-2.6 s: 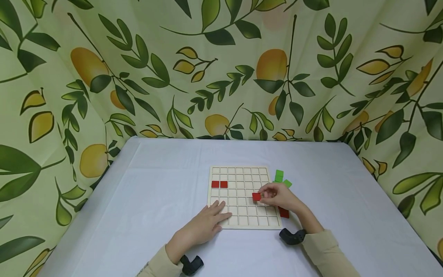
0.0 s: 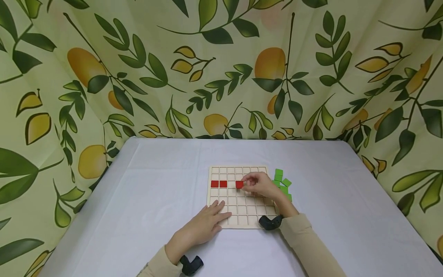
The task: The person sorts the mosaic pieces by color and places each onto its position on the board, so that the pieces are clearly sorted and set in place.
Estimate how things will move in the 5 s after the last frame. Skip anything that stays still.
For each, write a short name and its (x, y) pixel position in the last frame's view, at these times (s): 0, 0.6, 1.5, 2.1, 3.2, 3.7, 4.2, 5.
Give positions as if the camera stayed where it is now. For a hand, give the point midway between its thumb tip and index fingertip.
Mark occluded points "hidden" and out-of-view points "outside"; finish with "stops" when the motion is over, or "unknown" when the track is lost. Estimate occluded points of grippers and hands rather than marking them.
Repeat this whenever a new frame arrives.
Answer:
right hand: (245, 188) (241, 186) (236, 186) (236, 186) (246, 190) (255, 190) (266, 196) (278, 201)

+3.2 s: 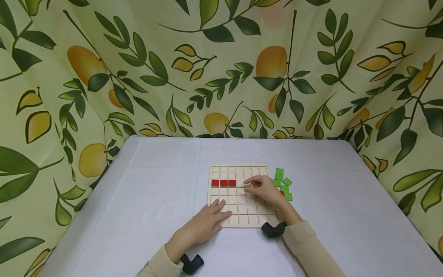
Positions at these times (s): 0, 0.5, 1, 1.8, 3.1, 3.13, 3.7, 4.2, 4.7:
right hand: (247, 189) (256, 189) (266, 195) (279, 200) (291, 215) stops

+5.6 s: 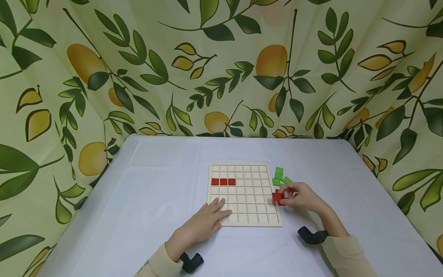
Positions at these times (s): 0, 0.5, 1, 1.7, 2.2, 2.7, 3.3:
red square mosaic tile: (276, 197) (273, 193) (269, 190) (263, 184) (259, 183) (254, 182) (249, 182)
right hand: (283, 201) (279, 197) (276, 193) (270, 188) (266, 186) (260, 186) (254, 185)

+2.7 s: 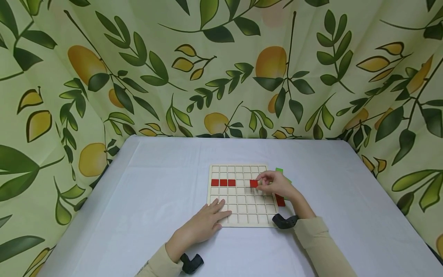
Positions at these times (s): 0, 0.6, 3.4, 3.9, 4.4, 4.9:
red square mosaic tile: (254, 183) (248, 182) (240, 182) stops
right hand: (260, 187) (254, 186) (244, 185) (245, 185) (246, 185) (250, 189)

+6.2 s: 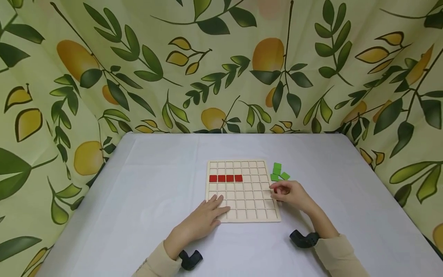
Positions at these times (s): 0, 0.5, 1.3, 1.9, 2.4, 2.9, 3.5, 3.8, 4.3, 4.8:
red square mosaic tile: hidden (279, 196) (279, 197) (280, 201) (280, 201) (280, 201) (278, 195) (276, 193) (271, 189) (267, 185)
right hand: (275, 194) (280, 198) (284, 201) (285, 205) (285, 205) (285, 204) (283, 198) (282, 196) (277, 193) (272, 189)

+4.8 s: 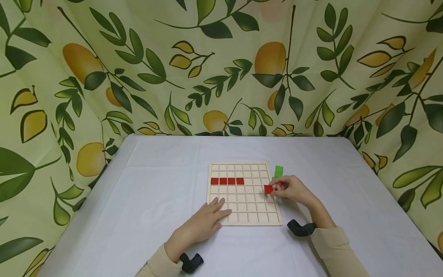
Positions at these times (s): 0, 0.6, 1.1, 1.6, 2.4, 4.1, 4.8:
red square mosaic tile: (269, 189) (264, 184) (259, 183) (257, 182) (253, 182) (248, 181) (248, 181)
right hand: (274, 192) (270, 188) (264, 186) (261, 185) (257, 184) (253, 183) (259, 189)

